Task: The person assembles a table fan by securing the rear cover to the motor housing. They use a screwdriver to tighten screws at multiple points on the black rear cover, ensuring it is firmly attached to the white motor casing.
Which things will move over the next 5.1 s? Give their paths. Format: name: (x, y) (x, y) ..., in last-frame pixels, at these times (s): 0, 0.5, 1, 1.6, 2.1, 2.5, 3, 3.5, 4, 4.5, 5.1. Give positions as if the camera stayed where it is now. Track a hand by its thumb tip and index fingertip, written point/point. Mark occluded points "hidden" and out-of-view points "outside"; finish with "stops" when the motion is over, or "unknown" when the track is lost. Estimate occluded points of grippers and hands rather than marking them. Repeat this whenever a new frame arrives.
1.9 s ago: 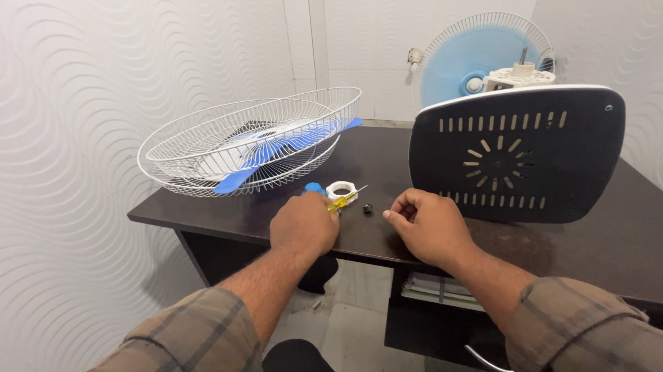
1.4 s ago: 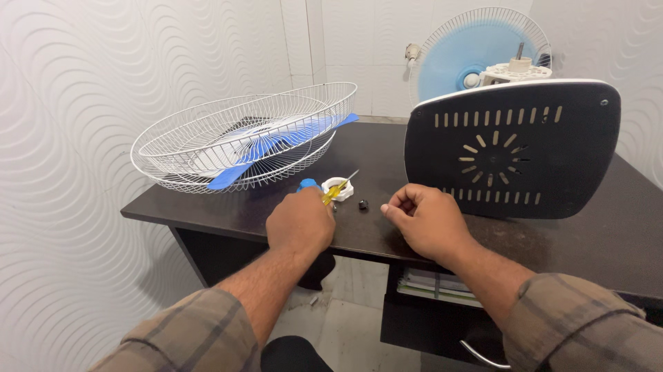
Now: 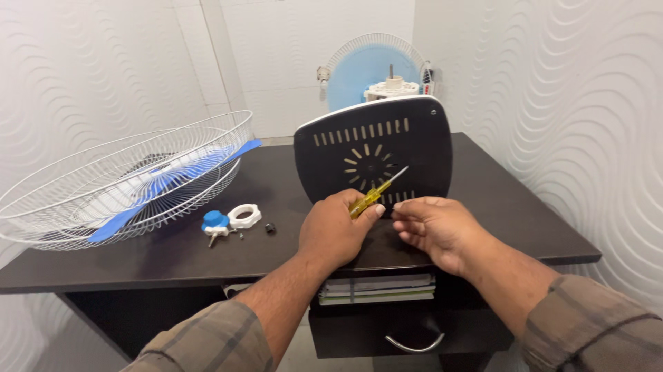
yellow-handled screwdriver: (374, 195) (376, 205) (369, 201) (370, 204) (369, 201) (367, 202) (277, 184) (276, 166) (273, 113) (281, 115) (264, 125)
fan body with black vented cover: (371, 164) (371, 164) (371, 164) (371, 164) (371, 164) (359, 166) (360, 165) (372, 171) (385, 160) (384, 173) (381, 170)
left hand: (381, 210)/(367, 213) (378, 215)/(365, 222) (371, 212)/(362, 220) (375, 215)/(363, 222) (373, 212)/(361, 225) (372, 212)/(362, 225) (307, 186)/(291, 196) (308, 183)/(295, 179) (313, 133)/(298, 127) (315, 137)/(304, 132) (310, 135)/(290, 134)
right hand: (401, 205)/(398, 211) (426, 205)/(425, 206) (428, 202)/(429, 202) (431, 196)/(433, 200) (430, 197)/(432, 201) (429, 196)/(430, 198) (443, 195)/(443, 197) (456, 199)/(439, 184) (449, 223)/(441, 226) (518, 140)/(502, 145) (409, 127)/(469, 126)

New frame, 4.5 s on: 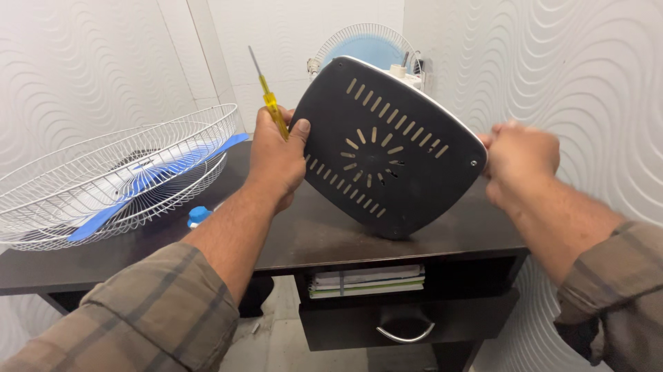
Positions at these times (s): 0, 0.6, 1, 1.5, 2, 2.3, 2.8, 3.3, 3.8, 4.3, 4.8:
yellow-handled screwdriver: (270, 101) (254, 112) (294, 173) (285, 155) (281, 138) (272, 130) (271, 146) (273, 165) (273, 164) (262, 155) (281, 119)
fan body with black vented cover: (373, 156) (369, 152) (366, 145) (367, 150) (371, 150) (365, 157) (362, 152) stops
left hand: (305, 123)/(294, 118) (301, 121)/(280, 121) (334, 165)/(334, 162) (329, 162)/(322, 161) (328, 154)/(300, 152) (324, 145)/(295, 141) (323, 161)/(288, 158) (322, 178)/(291, 177) (323, 176)/(292, 174) (294, 150)/(288, 169) (280, 129)/(284, 149)
right hand: (509, 123)/(494, 129) (399, 110)/(459, 109) (396, 122)/(448, 112) (400, 140)/(442, 142) (409, 149)/(428, 156) (390, 175)/(403, 171) (383, 176)/(392, 170) (383, 172)/(404, 170) (391, 168)/(405, 169) (472, 135)/(460, 144) (446, 130)/(443, 127)

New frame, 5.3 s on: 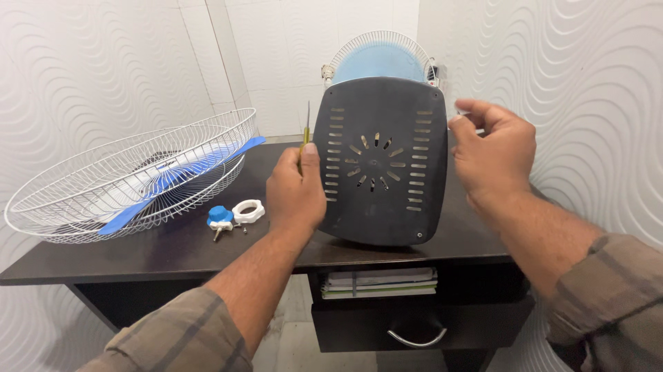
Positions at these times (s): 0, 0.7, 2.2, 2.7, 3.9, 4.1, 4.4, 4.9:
yellow-handled screwdriver: (306, 137) (295, 147) (293, 148) (307, 128) (473, 111) (536, 77) (518, 76) (501, 74)
small silver screw: (459, 114) (432, 92) hidden (435, 102) stops
left hand: (307, 147)/(312, 164) (333, 166)/(303, 161) (329, 170)/(302, 162) (337, 143)/(312, 144) (366, 123)/(354, 119) (330, 141)/(297, 119) (333, 151)/(302, 129) (344, 158)/(304, 114)
right hand: (454, 118)/(454, 104) (434, 99)/(436, 98) (432, 98)/(445, 99) (430, 110)/(459, 87) (442, 112)/(459, 105) (502, 77)/(530, 53) (490, 83)/(574, 11) (482, 75)/(549, 19)

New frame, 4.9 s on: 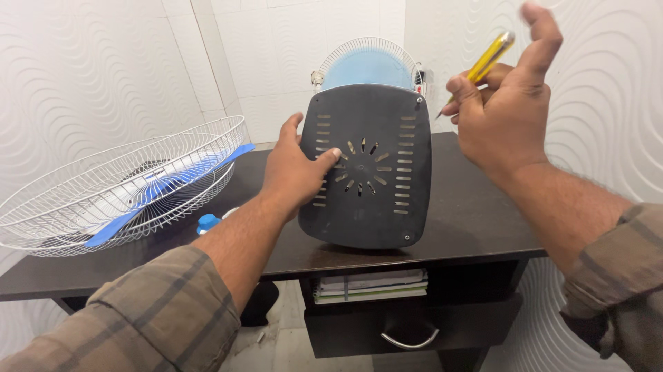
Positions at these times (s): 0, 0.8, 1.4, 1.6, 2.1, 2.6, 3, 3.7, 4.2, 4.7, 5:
yellow-handled screwdriver: (479, 70) (458, 64) (461, 65) (458, 65) (440, 81) (429, 103) (432, 103) (495, 62) (456, 77) (479, 110) (474, 110)
left hand: (335, 156)/(295, 114) (346, 166)/(312, 101) (346, 167)/(311, 102) (346, 167)/(312, 103) (346, 167)/(310, 102) (362, 136)/(338, 100) (386, 124)/(345, 90) (339, 176)/(303, 159) (339, 212)/(311, 159) (322, 197)/(285, 149) (321, 194)/(289, 153)
right hand: (462, 72)/(519, 17) (440, 65)/(473, 44) (444, 63)/(477, 45) (441, 69)/(473, 44) (421, 88)/(443, 53) (415, 106)/(424, 90) (413, 109)/(427, 89) (476, 67)/(484, 69) (417, 87)/(442, 81) (443, 113)/(462, 113) (441, 115)/(458, 112)

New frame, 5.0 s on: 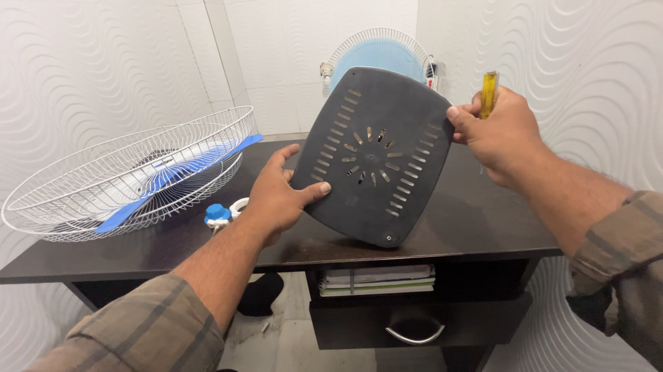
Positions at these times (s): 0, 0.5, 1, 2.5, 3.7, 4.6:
yellow-handled screwdriver: (487, 106) (486, 120) (482, 152) (469, 170) (475, 167) (499, 186)
fan body with black vented cover: (372, 157) (369, 156) (367, 157) (359, 162) stops
left hand: (327, 190)/(296, 148) (319, 182)/(293, 145) (310, 156)/(284, 137) (314, 163)/(294, 146) (320, 174)/(299, 153) (325, 168)/(257, 140)
right hand: (452, 112)/(470, 109) (451, 123)/(468, 120) (451, 155)/(467, 151) (437, 181)/(453, 174) (445, 164)/(462, 166) (519, 142)/(497, 175)

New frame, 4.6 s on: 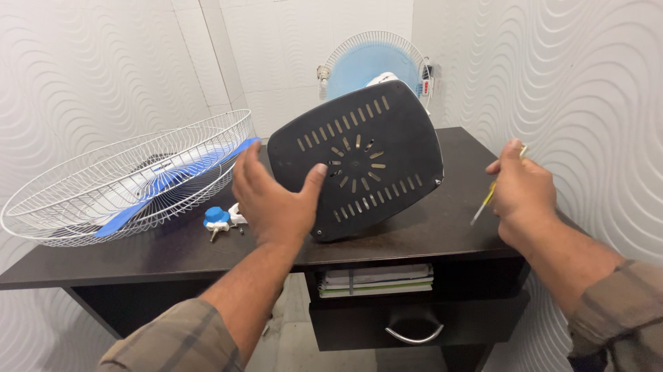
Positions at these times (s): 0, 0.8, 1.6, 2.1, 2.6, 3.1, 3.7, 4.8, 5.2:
yellow-handled screwdriver: (495, 187) (480, 171) (460, 121) (450, 140) (447, 148) (439, 143) (453, 133) (411, 140) (409, 141)
fan body with black vented cover: (356, 163) (365, 160) (349, 162) (343, 159) (344, 157) (339, 159) (335, 165) (324, 175) (324, 175)
small silver screw: (438, 182) hidden hidden (421, 112) (426, 119) (415, 113) (405, 116) hidden hidden
left hand: (321, 171)/(253, 144) (320, 176)/(270, 134) (327, 206)/(279, 170) (326, 204)/(273, 165) (319, 198)/(264, 167) (324, 195)/(267, 159) (314, 179)/(262, 148) (391, 142)/(398, 139) (396, 150)/(396, 143)
right hand: (515, 144)/(492, 176) (447, 168)/(465, 162) (421, 122)/(445, 116) (414, 142)/(434, 137) (413, 151)/(431, 144) (406, 146)/(423, 139) (438, 122)/(432, 124) (394, 144)/(399, 126) (399, 147)/(398, 127)

